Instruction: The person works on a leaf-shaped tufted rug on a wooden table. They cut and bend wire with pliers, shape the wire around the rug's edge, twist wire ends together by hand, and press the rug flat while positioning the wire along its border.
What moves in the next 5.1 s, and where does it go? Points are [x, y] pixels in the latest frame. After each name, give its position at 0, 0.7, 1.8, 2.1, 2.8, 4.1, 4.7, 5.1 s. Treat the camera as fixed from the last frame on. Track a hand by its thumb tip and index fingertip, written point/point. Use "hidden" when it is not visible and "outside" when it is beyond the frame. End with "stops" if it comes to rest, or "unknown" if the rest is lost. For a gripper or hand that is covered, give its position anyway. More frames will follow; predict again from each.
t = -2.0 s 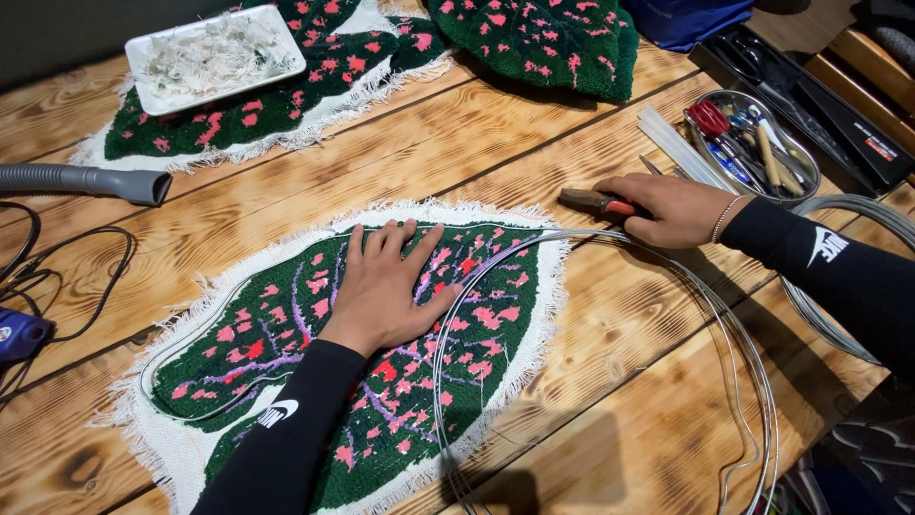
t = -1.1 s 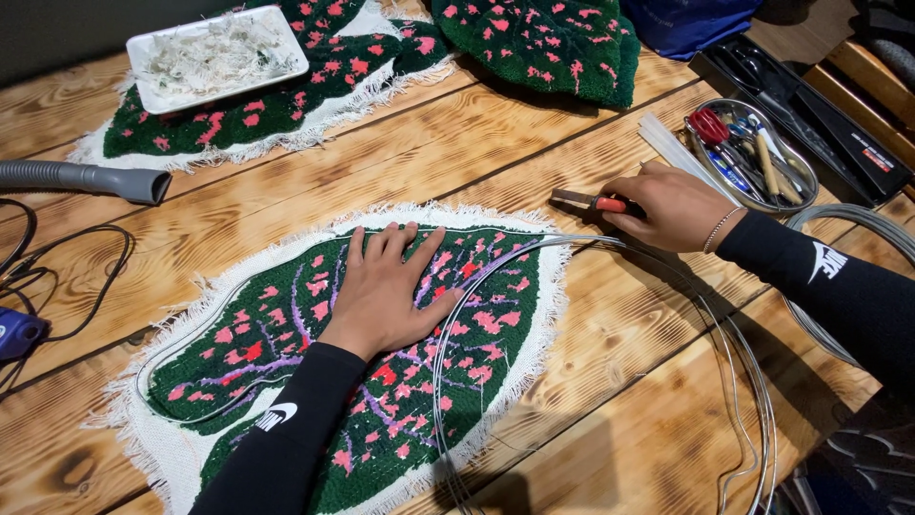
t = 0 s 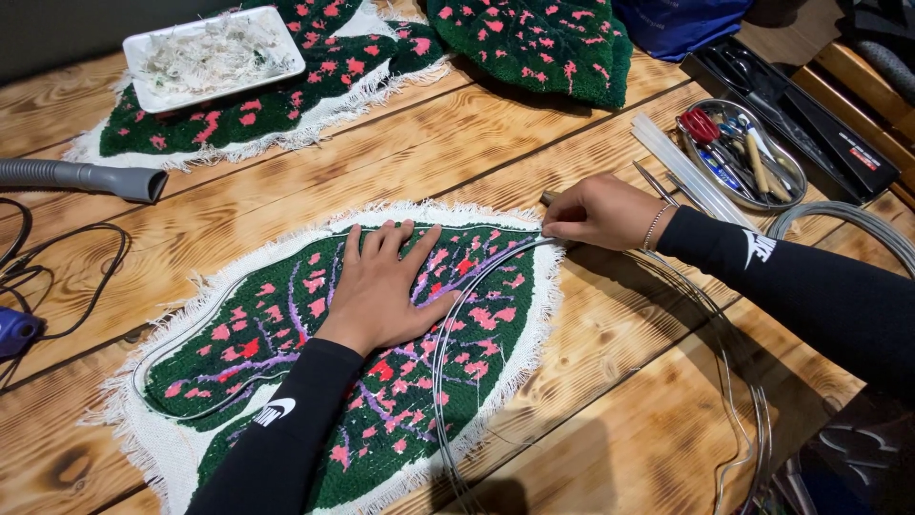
red-handled pliers: [555, 202] hidden [736, 337] stops
loosely looped metal wire: [572, 239] [549, 240] [507, 187] [495, 176] [463, 195] [360, 329] [342, 301] [346, 300]
left hand: [453, 296]/[433, 224] [457, 297]/[432, 224] [497, 166]/[487, 175] [482, 163]/[468, 172] [434, 155]/[435, 167] outside outside outside
right hand: [550, 234]/[552, 230] [542, 228]/[552, 233] [514, 168]/[520, 156] [495, 167]/[501, 161] [492, 184]/[496, 150] [541, 301]/[511, 270] [531, 261]/[484, 269] [515, 244]/[478, 272]

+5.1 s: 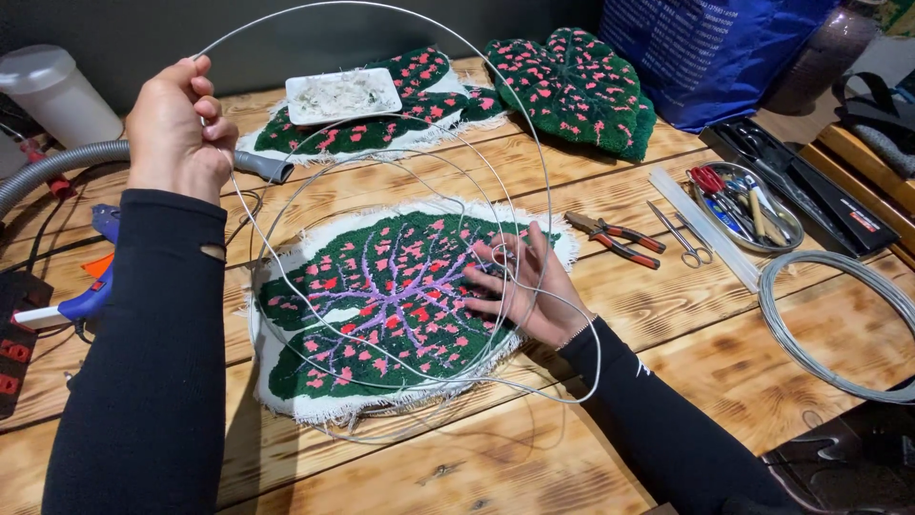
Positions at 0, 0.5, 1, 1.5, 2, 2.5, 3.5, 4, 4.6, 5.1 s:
loosely looped metal wire: [400, 243] [401, 235] [426, 200] [464, 200] [534, 270] [534, 204] [472, 249] [443, 272] [442, 299] [446, 303]
fringed leaf rug with purple veins: [400, 303] [400, 303] [429, 285] [411, 299] stops
left hand: [192, 62]/[197, 62] [187, 66]/[194, 70] [183, 39]/[187, 37] outside/[220, 14] [300, 127]/[305, 127] [273, 56]/[278, 59] [265, 73]/[276, 73] [287, 125]/[295, 125] [297, 151]/[307, 150] [281, 136]/[286, 133]
right hand: [526, 221]/[496, 240] [511, 187]/[516, 210] [583, 102]/[589, 142] [677, 62]/[680, 107] [676, 221]/[659, 234] [705, 101]/[719, 144] [584, 104]/[519, 183] [602, 123]/[586, 146] [508, 240]/[515, 227] [513, 202]/[508, 187]

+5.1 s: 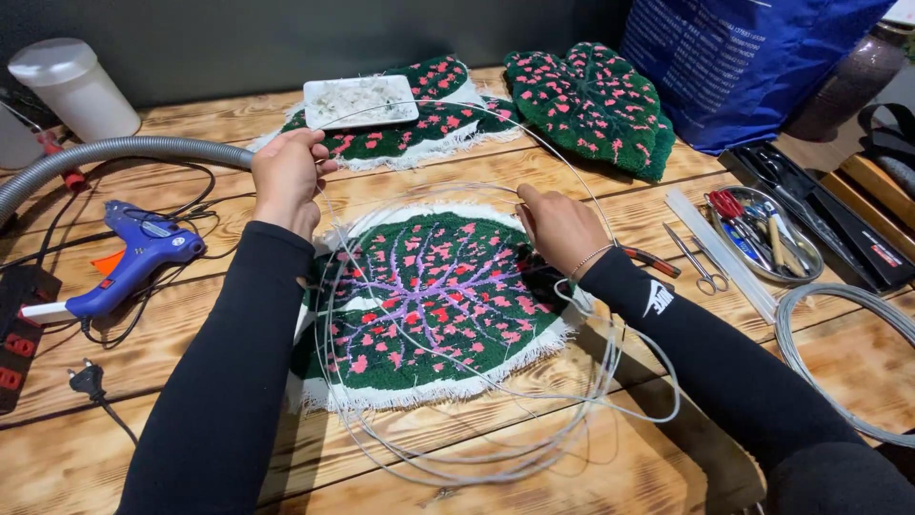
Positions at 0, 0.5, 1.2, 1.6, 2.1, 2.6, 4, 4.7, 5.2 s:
loosely looped metal wire: [465, 308] [555, 380] [526, 361] [491, 374] [499, 391] [519, 413] [371, 174] [389, 182] [394, 182]
left hand: [312, 136]/[317, 134] [242, 141]/[249, 140] [276, 168]/[282, 166] [286, 171]/[293, 170] [284, 171]/[293, 172] [314, 161]/[325, 163] [340, 169]/[355, 171] [347, 177]/[366, 186] [359, 183]/[376, 188]
right hand: [536, 212]/[532, 197] [643, 322]/[626, 300] [635, 329]/[623, 298] [511, 181]/[509, 145] [445, 196]/[422, 179] [428, 171]/[400, 154] [415, 194]/[386, 178] [435, 190]/[415, 185] [465, 193]/[428, 175]

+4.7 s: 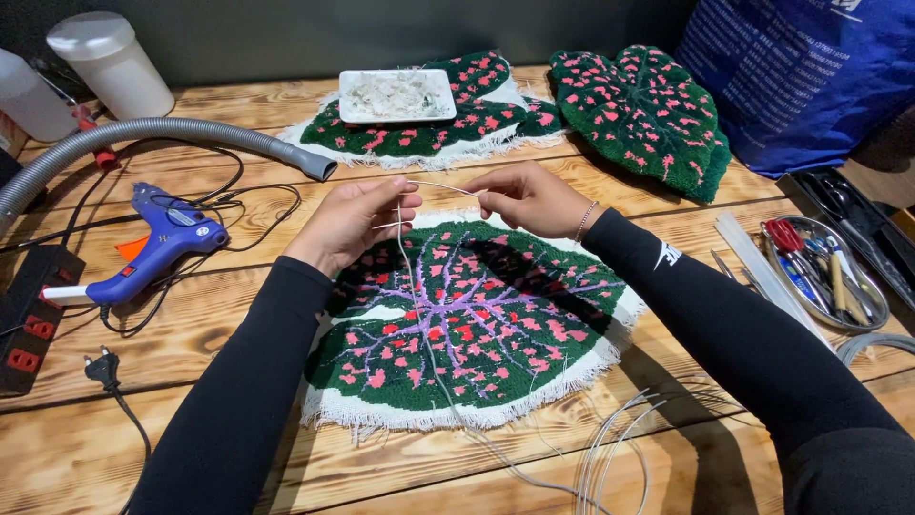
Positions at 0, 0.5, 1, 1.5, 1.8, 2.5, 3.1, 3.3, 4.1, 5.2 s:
loosely looped metal wire: [436, 186] [442, 187] [454, 186] [452, 175] [445, 149] [509, 404] [656, 433] [664, 436] [308, 434] [220, 448]
left hand: [394, 178]/[412, 188] [407, 186]/[422, 192] [399, 191]/[412, 197] [389, 176]/[403, 181] [388, 152]/[395, 157] [424, 233]/[410, 207] outside/[641, 488] [660, 486]/[656, 452] [248, 266]/[262, 266] [288, 294]/[256, 287]
right hand: [484, 199]/[462, 191] [515, 204]/[478, 183] [525, 202]/[533, 202] [532, 196]/[537, 193] [529, 181]/[530, 182] [568, 175]/[563, 186] [682, 116]/[671, 121] [700, 128]/[688, 132] [598, 308]/[593, 310] [562, 239]/[564, 236]

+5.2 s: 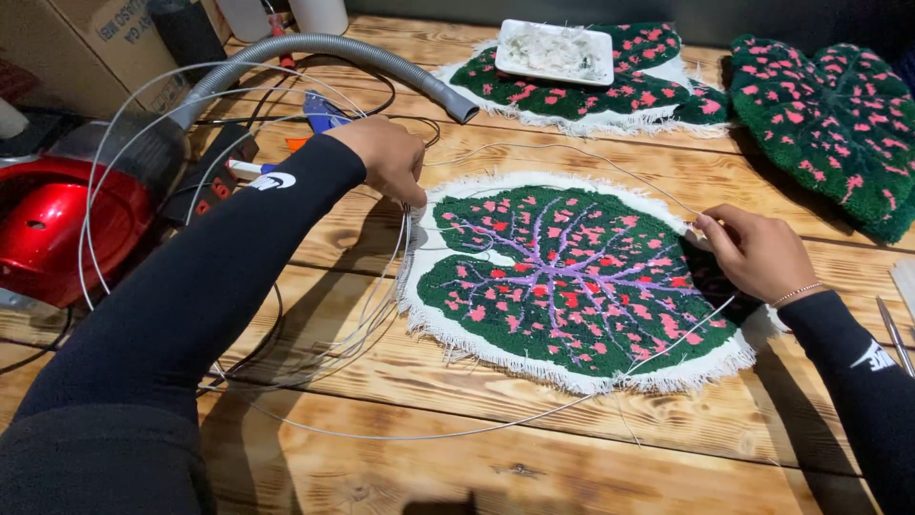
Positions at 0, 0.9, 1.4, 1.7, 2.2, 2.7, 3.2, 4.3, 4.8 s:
loosely looped metal wire: [336, 322] [365, 336] [363, 329] [384, 312] [390, 298] [396, 288] [392, 294] [372, 311] [401, 203]
left hand: [418, 208]/[392, 195] [422, 225]/[419, 202] [443, 207]/[453, 201] [457, 207]/[467, 202] [444, 211]/[466, 201] [444, 207]/[463, 199] [441, 212]/[463, 204] [445, 222]/[457, 207] [479, 275]/[466, 211]
right hand: [701, 224]/[703, 223] [711, 290]/[704, 259] [716, 283]/[694, 254] [724, 271]/[723, 256] [702, 384]/[705, 359] [700, 382]/[709, 342] [704, 375]/[724, 240] [708, 376]/[721, 263] [699, 379]/[717, 265]

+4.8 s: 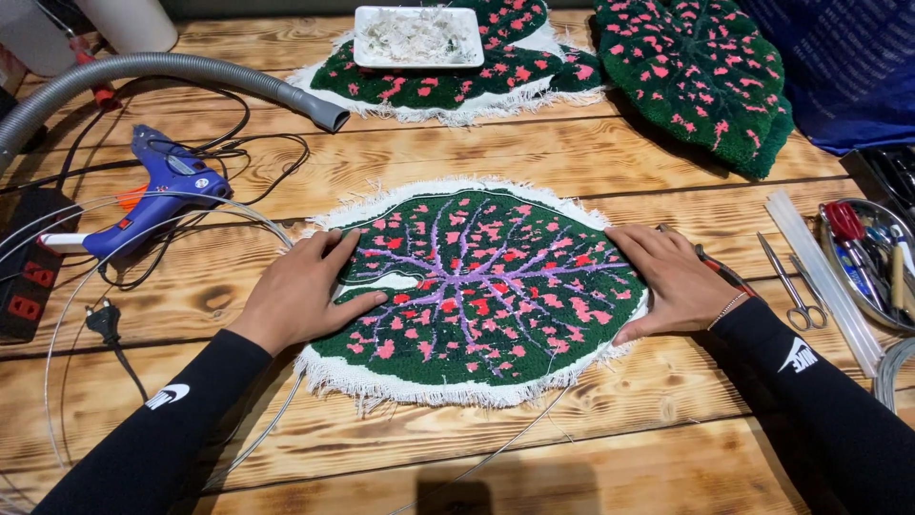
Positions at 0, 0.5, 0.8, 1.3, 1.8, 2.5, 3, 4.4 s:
loosely looped metal wire: [272, 243] [271, 232] [280, 231] [276, 227] [281, 228] [265, 383] [263, 379] [264, 402]
left hand: [382, 300]/[354, 232] [392, 281]/[347, 222] [393, 280]/[350, 218] [394, 283]/[348, 219] [391, 284]/[345, 215] [320, 250]/[321, 197] [314, 246]/[322, 206] [378, 281]/[339, 246]
right hand: [616, 348]/[611, 233] [616, 334]/[630, 231] [618, 337]/[630, 239] [641, 316]/[663, 228] [647, 300]/[661, 222] [646, 314]/[644, 256] stops

